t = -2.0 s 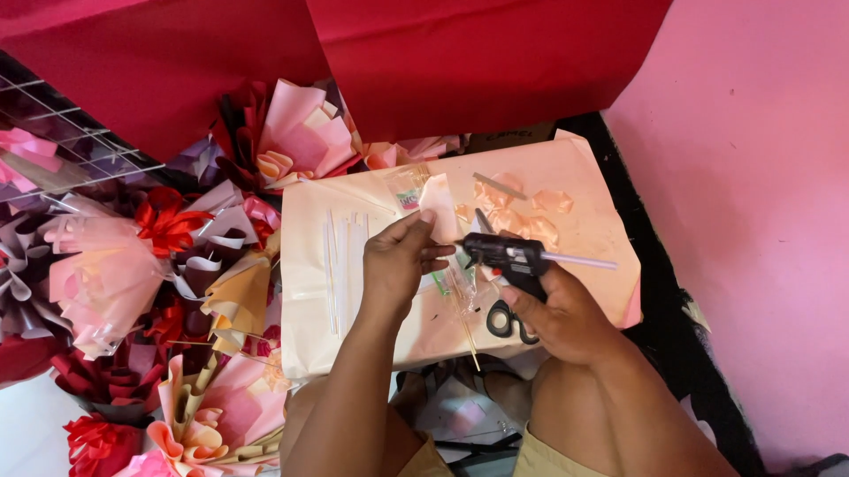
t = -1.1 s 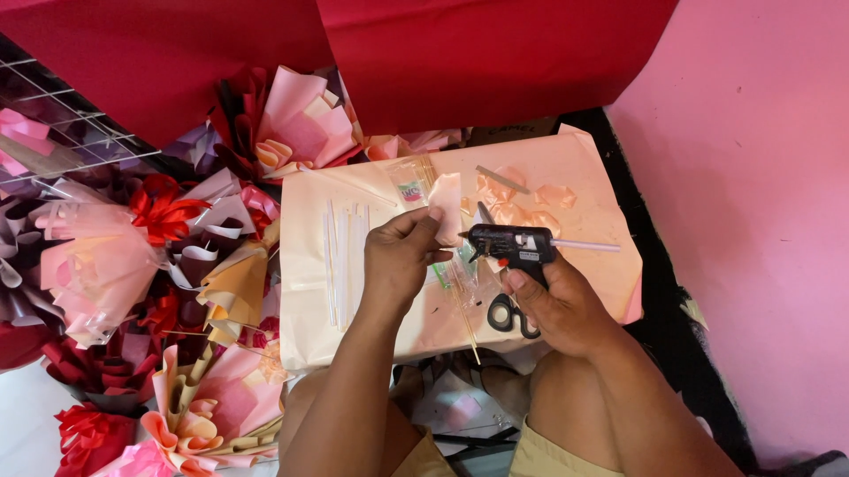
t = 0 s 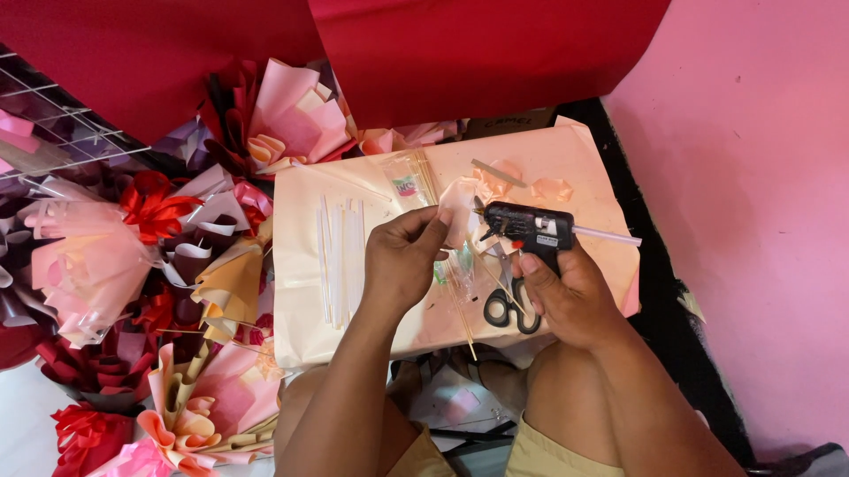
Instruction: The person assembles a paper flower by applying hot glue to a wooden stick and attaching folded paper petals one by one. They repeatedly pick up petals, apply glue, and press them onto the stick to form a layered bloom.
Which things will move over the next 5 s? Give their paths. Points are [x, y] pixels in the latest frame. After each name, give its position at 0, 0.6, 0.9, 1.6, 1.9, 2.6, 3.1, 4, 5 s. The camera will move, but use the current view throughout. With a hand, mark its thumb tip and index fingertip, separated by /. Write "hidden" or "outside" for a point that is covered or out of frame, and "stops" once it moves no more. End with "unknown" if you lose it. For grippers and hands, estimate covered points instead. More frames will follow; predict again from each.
black hot glue gun: [535, 229] [509, 245] [572, 210] [606, 223] stops
peach satin petal: [458, 209] [443, 199] [436, 196] [421, 195] [397, 189] [399, 193] [415, 199] [421, 192] [422, 183]
left hand: [445, 216]/[449, 211] [433, 208]/[437, 204] [425, 205]/[428, 201] [413, 205]/[417, 200] [387, 197]/[392, 195] [390, 203]/[395, 201] [405, 210]/[411, 208] [417, 211]/[425, 202] [413, 206]/[429, 207]
right hand: [528, 249]/[513, 268] [514, 267]/[507, 286] [560, 231]/[560, 244] [485, 267]/[490, 267] [523, 241]/[524, 245] [500, 229]/[483, 220] [493, 246]/[478, 235] [484, 235]/[474, 221] [472, 238]/[459, 224]

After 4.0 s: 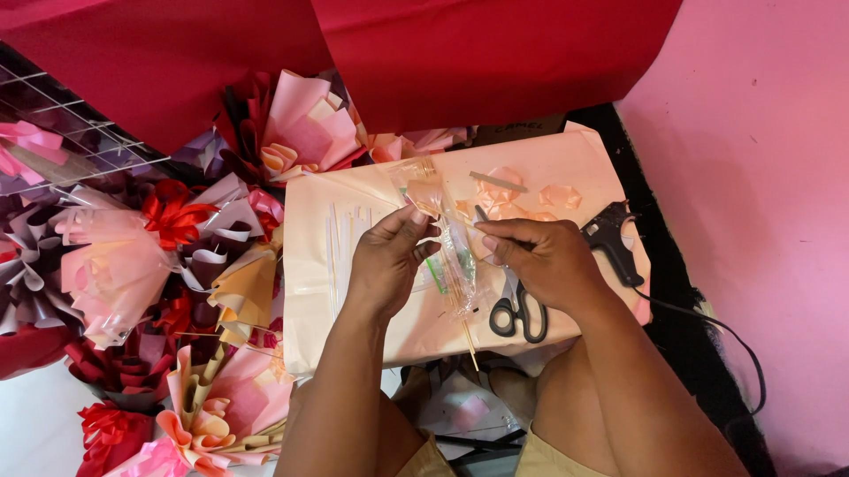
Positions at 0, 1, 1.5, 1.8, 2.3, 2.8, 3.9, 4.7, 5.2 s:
peach satin petal: [426, 199] [426, 190] [425, 192] [433, 193] [437, 192] [431, 205] [441, 201] stops
wooden stick: [512, 240] [499, 251] [498, 251] [499, 250] [505, 248] [505, 256] [501, 253] stops
left hand: [422, 217]/[430, 209] [417, 213]/[433, 214] [414, 214]/[423, 202] [414, 216]/[426, 201] [419, 220]/[433, 210] [411, 210]/[425, 213] [436, 236]/[424, 203] [441, 226]/[429, 202] [439, 229]/[435, 196]
right hand: [488, 242]/[478, 227] [475, 245]/[462, 231] [475, 244]/[466, 234] [477, 245]/[464, 236] [480, 237]/[470, 229] [485, 260]/[477, 247] [494, 251]/[491, 240] [494, 246]/[489, 247] [489, 245]/[490, 241]

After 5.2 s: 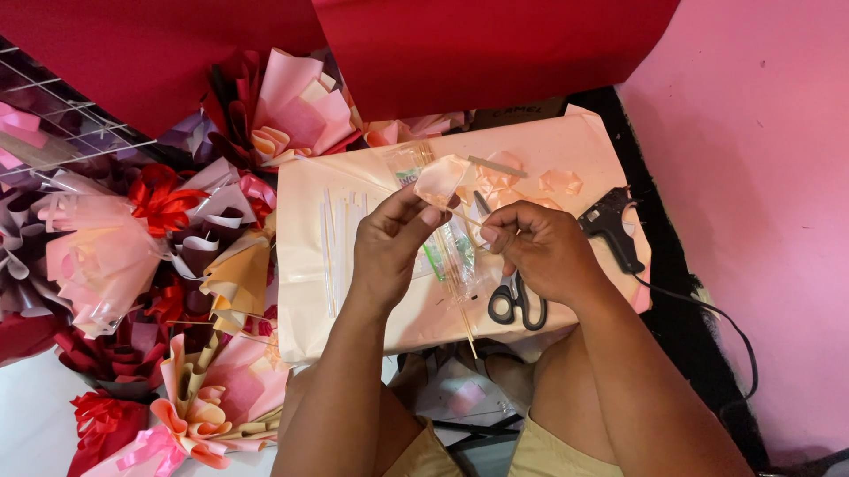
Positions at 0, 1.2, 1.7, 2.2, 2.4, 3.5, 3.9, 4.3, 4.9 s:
peach satin petal: [442, 182] [438, 196] [435, 197] [430, 195] [433, 197] [434, 205] [427, 221] [441, 211] [434, 218]
wooden stick: [496, 236] [493, 243] [492, 241] [490, 245] [491, 242] [493, 258] [494, 271] stops
left hand: [437, 214]/[433, 180] [443, 212]/[433, 183] [441, 209]/[432, 182] [434, 206]/[424, 185] [438, 207]/[428, 184] [441, 222]/[451, 202] [446, 238]/[450, 223] [437, 235]/[458, 214] [445, 236]/[456, 230]
right hand: [488, 230]/[488, 227] [490, 233]/[484, 244] [484, 235]/[483, 237] [485, 231]/[478, 240] [484, 234]/[483, 233] [480, 246]/[477, 257] [478, 255]/[476, 271] [492, 247]/[486, 265] [485, 253]/[485, 272]

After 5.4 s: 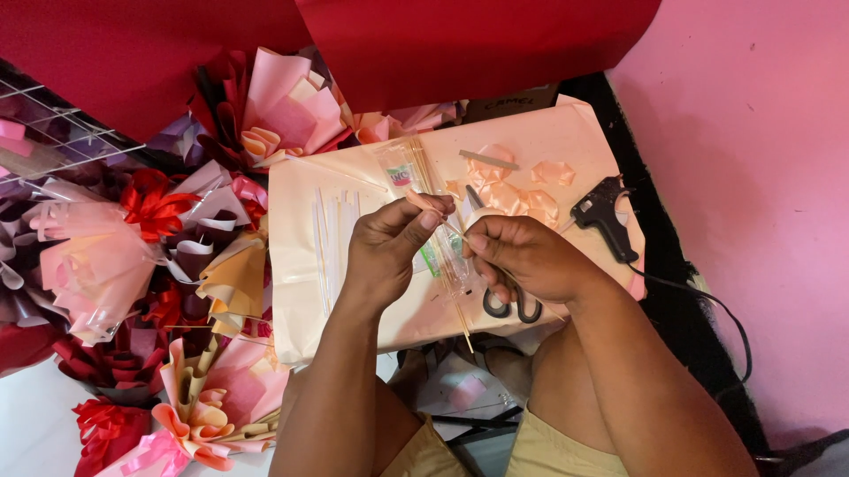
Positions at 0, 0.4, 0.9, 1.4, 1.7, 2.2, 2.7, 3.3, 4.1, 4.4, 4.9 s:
black hot glue gun: [601, 208] [601, 208] [601, 208] [601, 208] [601, 208] [601, 208] [601, 208] [601, 208] [606, 214] [642, 196] [527, 219]
peach satin petal: [426, 203] [427, 203] [427, 203] [423, 205] [425, 204] [467, 148] [451, 171] [583, 81] [417, 152] [440, 165] [467, 172]
wooden stick: [490, 258] [489, 257] [489, 257] [483, 257] [488, 257] [505, 213] [489, 225] [561, 181] [407, 236] [422, 231] [444, 228]
left hand: [435, 216]/[445, 213] [439, 214]/[446, 208] [437, 215]/[445, 210] [435, 218]/[441, 213] [440, 215]/[445, 210] [430, 214]/[429, 212] [417, 201]/[423, 228] [428, 212]/[426, 181] [407, 195]/[432, 185] [426, 214]/[436, 211] [450, 218]/[452, 212]
right hand: [472, 236]/[469, 256] [469, 233]/[466, 252] [470, 234]/[463, 253] [469, 244]/[461, 257] [472, 240]/[463, 254] [498, 204]/[489, 203] [479, 217]/[478, 209] [563, 164]/[562, 159] [594, 245]/[645, 210] [645, 225]/[666, 187] [509, 241]/[515, 260]

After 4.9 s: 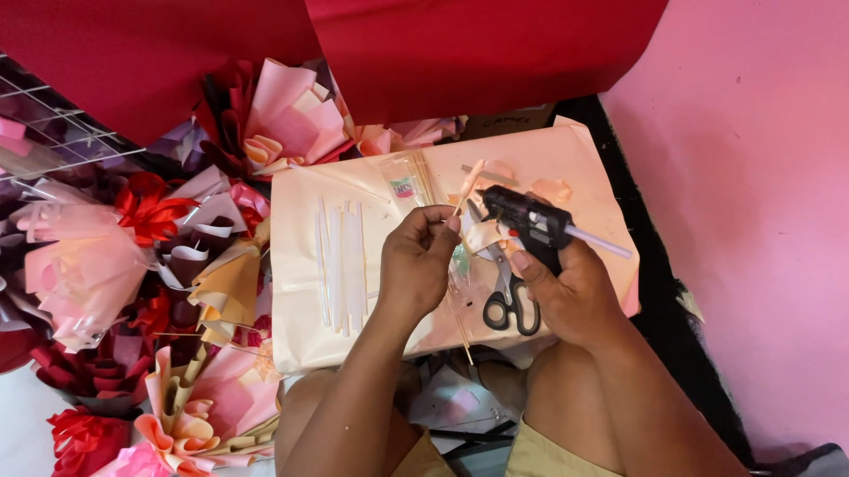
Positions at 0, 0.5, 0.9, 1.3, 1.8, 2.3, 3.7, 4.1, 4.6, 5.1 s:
black hot glue gun: [531, 221] [545, 212] [547, 212] [546, 210] [587, 206] hidden [593, 251] stops
peach satin petal: [471, 179] [480, 184] [481, 182] [483, 183] [470, 181] [460, 179] [455, 194] [464, 204] [465, 202] [453, 206]
wooden stick: [447, 232] [460, 230] [460, 231] [461, 231] [446, 233] [436, 231] [442, 238] [447, 238] [448, 239] [446, 260]
peach satin petal: [484, 235] [484, 235] [484, 235] [484, 235] [484, 235] [484, 235] [495, 217] [494, 212] [495, 209] [479, 217]
left hand: [454, 222]/[455, 216] [464, 227]/[467, 226] [461, 226]/[472, 225] [462, 226]/[472, 225] [449, 224]/[454, 221] [439, 222]/[445, 218] [439, 225]/[460, 226] [447, 228]/[465, 225] [455, 219]/[467, 229] [452, 215]/[468, 242]
right hand: [513, 243]/[517, 261] [534, 239]/[526, 243] [532, 235]/[520, 236] [537, 232]/[523, 233] [573, 223]/[598, 195] [541, 257]/[545, 220] [476, 220]/[483, 206] [475, 211]/[482, 205] [471, 210]/[482, 209] [462, 219]/[475, 219]

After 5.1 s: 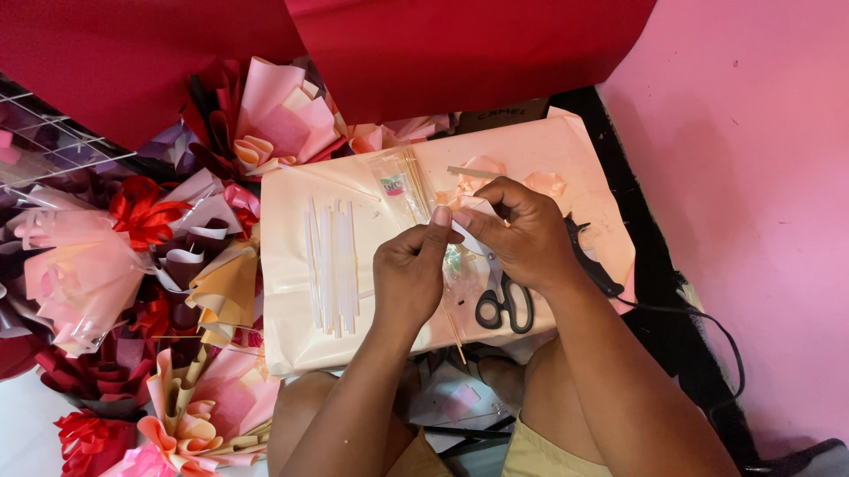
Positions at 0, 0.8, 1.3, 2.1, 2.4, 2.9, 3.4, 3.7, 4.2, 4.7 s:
peach satin petal: [448, 203] [448, 208] [450, 213] [437, 211] [432, 210] [446, 204] [441, 201] [424, 193] [401, 185] [424, 189]
wooden stick: [442, 258] [443, 266] [441, 271] [444, 276] [420, 265] [438, 264] [439, 267] [426, 276] stops
peach satin petal: [475, 213] [472, 224] [473, 220] [474, 223] [461, 218] [476, 211] [464, 210] [437, 200] [424, 184] [446, 191]
left hand: [447, 213]/[465, 240] [453, 214]/[462, 238] [452, 219]/[460, 257] [459, 225]/[458, 268] [425, 206]/[436, 258] [430, 214]/[463, 260] [427, 205]/[459, 260] [395, 202]/[442, 235] [429, 212]/[445, 238] [457, 243]/[437, 224]
right hand: [458, 216]/[471, 216] [460, 225]/[472, 223] [462, 225]/[465, 209] [467, 235]/[466, 223] [459, 250]/[478, 204] [452, 223]/[470, 218] [455, 230]/[468, 216] [474, 234]/[495, 191] [532, 166]/[508, 213] [519, 179]/[498, 186]

